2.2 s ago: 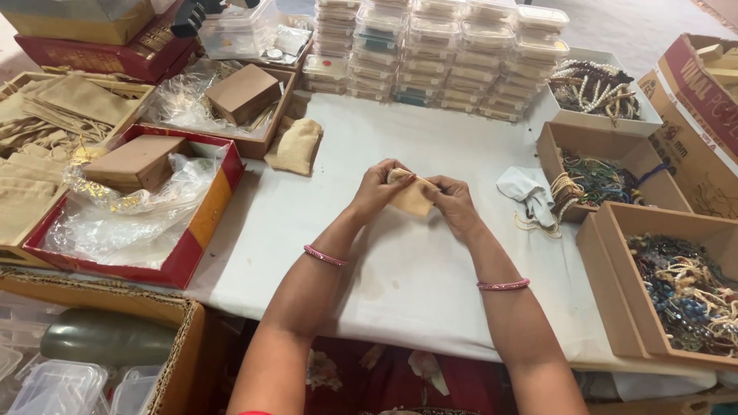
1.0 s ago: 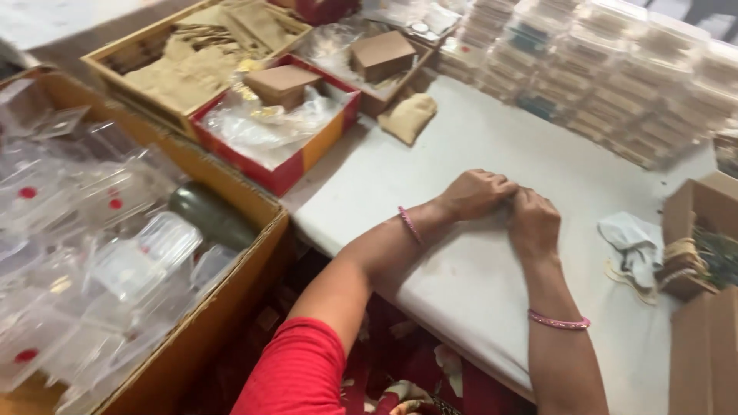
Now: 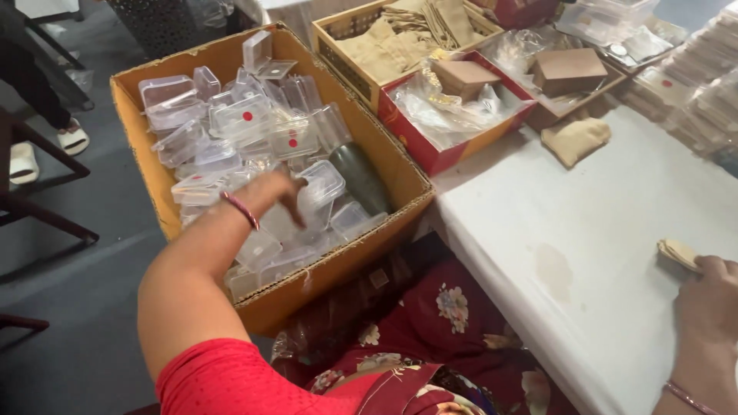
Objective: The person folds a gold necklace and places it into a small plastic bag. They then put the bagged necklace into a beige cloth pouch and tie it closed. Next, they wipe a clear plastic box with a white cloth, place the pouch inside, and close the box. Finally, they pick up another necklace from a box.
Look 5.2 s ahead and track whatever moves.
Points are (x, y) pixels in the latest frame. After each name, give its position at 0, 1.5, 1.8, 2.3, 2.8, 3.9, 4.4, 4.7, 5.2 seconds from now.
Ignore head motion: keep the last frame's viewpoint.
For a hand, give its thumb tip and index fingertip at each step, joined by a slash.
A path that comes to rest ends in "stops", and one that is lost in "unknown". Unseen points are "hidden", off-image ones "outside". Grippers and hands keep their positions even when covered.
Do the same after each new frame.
beige cloth pouch: (680, 255) outside outside outside stops
clear plastic box with red dot: hidden (656, 250) (645, 252) (657, 249) (648, 228) (660, 228) (655, 226) (690, 233) (689, 255)
white wiping cloth: outside outside outside outside (687, 217) (689, 225) (657, 244) (680, 247) (666, 257)
left hand: (302, 218)/(302, 173) (660, 227)/(633, 201) (626, 225)/(644, 219) (640, 225)/(645, 207) (654, 200)/(681, 218) (656, 190)/(696, 217) (647, 194)/(666, 210) (663, 206)/(675, 228) (679, 242)/(668, 230)
right hand: (698, 282)/(696, 273) outside (732, 287)/outside outside (619, 241)/(636, 225) (647, 248)/(652, 233) (626, 261)/(623, 250) (630, 253)/(645, 241) (647, 250)/(676, 236)

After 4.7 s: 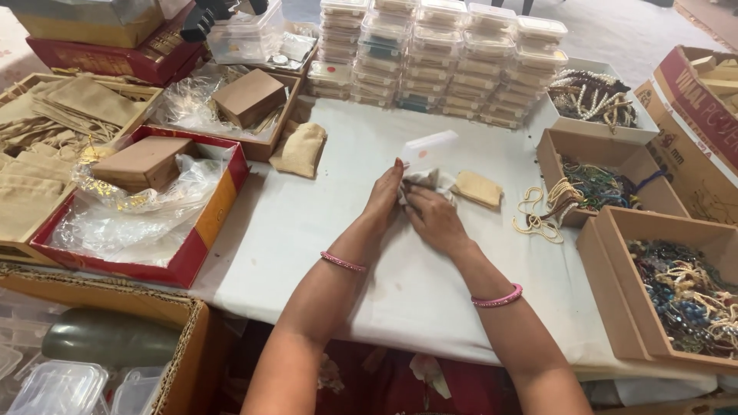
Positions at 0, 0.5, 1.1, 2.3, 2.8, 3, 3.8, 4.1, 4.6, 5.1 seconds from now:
clear plastic box with red dot: (424, 165) (434, 181) (421, 157) (409, 152) (422, 157) (409, 157) (419, 161) (404, 158) (407, 161) (421, 180)
white wiping cloth: (427, 181) (425, 193) (423, 168) (409, 179) (420, 188) (409, 201) (453, 173) (428, 189) (425, 169) (442, 165)
left hand: (398, 160)/(416, 165) (424, 179)/(413, 172) (408, 166)/(417, 164) (389, 154)/(413, 158) (414, 168)/(423, 163) (390, 157)/(412, 161) (406, 166)/(418, 160) (396, 159)/(379, 153) (395, 160)/(421, 148) (435, 208)/(436, 185)
right hand: (407, 205)/(407, 189) (413, 196)/(419, 173) (407, 201)/(409, 173) (401, 206)/(399, 193) (421, 202)/(425, 182) (414, 210)/(403, 189) (458, 169)/(463, 151) (418, 189)/(434, 174) (419, 188)/(428, 154) (449, 190)/(453, 147)

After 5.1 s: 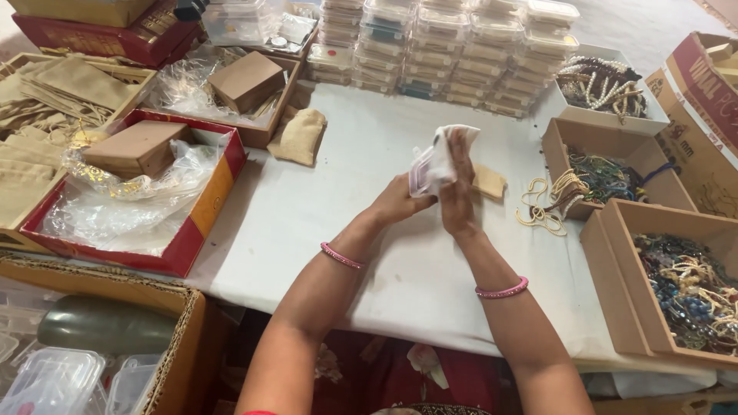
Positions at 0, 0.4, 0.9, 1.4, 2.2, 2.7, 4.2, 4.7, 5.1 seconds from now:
clear plastic box with red dot: (424, 169) (425, 169) (427, 173) (415, 160) (408, 155) (412, 156) (429, 161) (411, 146) (395, 145)
white wiping cloth: (447, 154) (439, 165) (444, 173) (419, 190) (429, 177) (435, 175) (424, 173) (436, 159) (416, 168)
left hand: (438, 199)/(439, 175) (431, 195)/(429, 169) (428, 203)/(426, 190) (436, 196)/(429, 147) (421, 194)/(420, 137) (424, 197)/(424, 139) (428, 209)/(433, 188) (418, 161)/(425, 147) (405, 148)/(416, 134)
right hand: (453, 180)/(458, 135) (444, 174)/(435, 153) (436, 172)/(442, 156) (414, 197)/(412, 178) (434, 191)/(422, 178) (437, 184)/(429, 164) (430, 189)/(419, 175) (441, 181)/(425, 159) (422, 193)/(406, 176)

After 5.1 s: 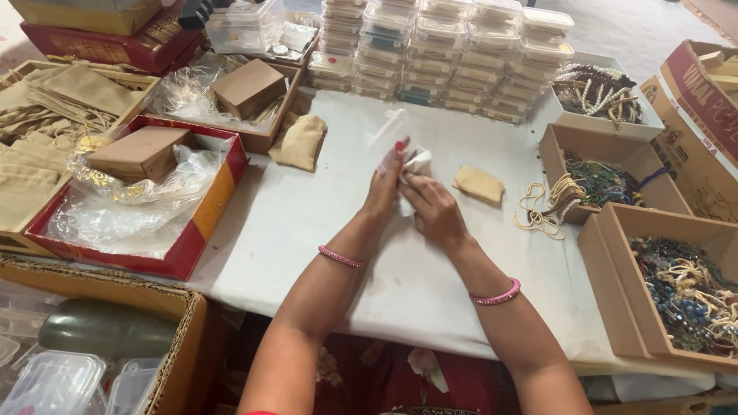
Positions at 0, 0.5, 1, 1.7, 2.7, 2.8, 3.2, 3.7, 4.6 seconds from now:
beige cloth pouch: (479, 184) (479, 184) (479, 184) (479, 184) (468, 182) (462, 183) (471, 174) (406, 199) (410, 196)
clear plastic box with red dot: (393, 150) (403, 157) (374, 148) (421, 150) (409, 175) (411, 179) stops
white wiping cloth: (414, 173) (435, 168) (394, 175) (435, 185) (529, 190) stops
left hand: (403, 153)/(413, 140) (401, 155)/(421, 144) (359, 145)/(376, 134) (428, 179)/(389, 129) (386, 155)/(390, 159) (390, 155)/(391, 163) (395, 176)/(380, 152) (389, 173)/(377, 157) (401, 211)/(402, 202)
right hand: (420, 197)/(404, 181) (439, 178)/(452, 144) (385, 209)/(386, 170) (421, 179)/(437, 168) (478, 194)/(475, 165) (472, 201)/(467, 171) (479, 181)/(478, 162) (420, 202)/(416, 184) (423, 209)/(413, 204)

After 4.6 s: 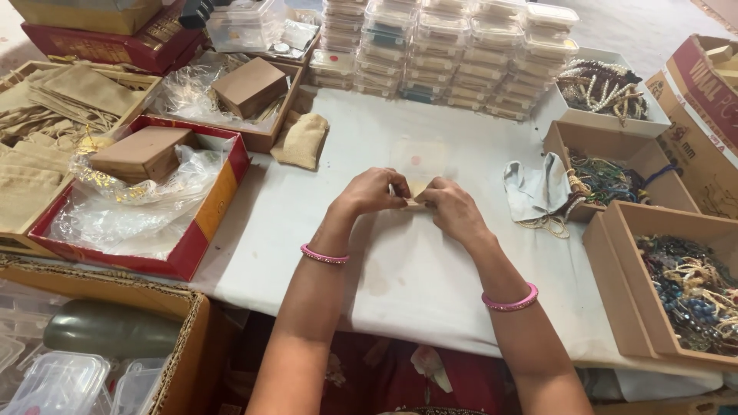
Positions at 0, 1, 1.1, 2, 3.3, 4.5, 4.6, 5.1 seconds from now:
beige cloth pouch: (415, 194) (416, 178) (416, 179) (422, 172) (416, 179) (418, 187) stops
clear plastic box with red dot: (416, 181) (411, 163) (412, 162) (414, 158) (411, 162) (418, 184) stops
left hand: (405, 208)/(406, 199) (400, 181)/(405, 176) (400, 181)/(404, 177) (409, 190)/(409, 184) (411, 180)/(412, 166) (415, 193)/(409, 178) (415, 190)/(411, 175) (409, 207)/(409, 175)
right hand: (427, 206)/(417, 201) (432, 187)/(427, 181) (432, 189)/(427, 183) (424, 197)/(425, 183) (412, 203)/(418, 173) (431, 175)/(433, 173) (432, 176)/(431, 173) (430, 203)/(429, 176)

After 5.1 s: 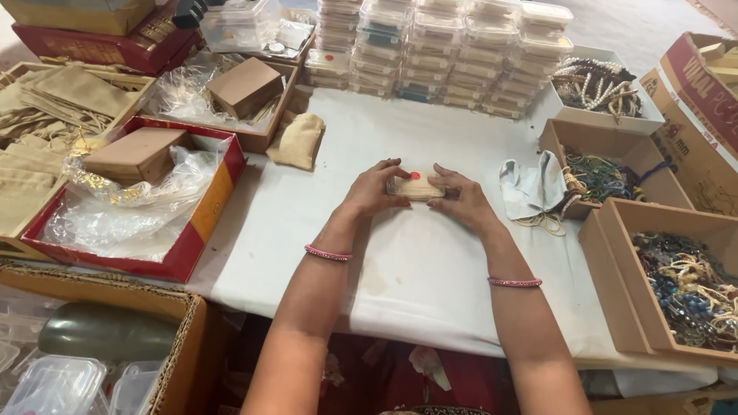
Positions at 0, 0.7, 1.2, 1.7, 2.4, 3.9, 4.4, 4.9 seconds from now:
beige cloth pouch: (416, 188) (417, 186) (426, 180) (434, 174) (400, 136) hidden hidden hidden
clear plastic box with red dot: (416, 186) (417, 184) (398, 178) (437, 174) (405, 138) (397, 1) stops
left hand: (409, 209)/(408, 176) (409, 206)/(410, 176) (438, 211)/(452, 194) (443, 242)/(444, 236) (451, 250)/(451, 240) (455, 239)/(452, 234) (449, 238)/(444, 230) (448, 249)/(438, 232)
right hand: (430, 205)/(428, 177) (430, 203)/(431, 178) (431, 205)/(432, 177) (450, 190)/(454, 174) (418, 150)/(421, 135) (492, 133)/(507, 119) (588, 190)/(591, 169) (534, 219)/(523, 169)

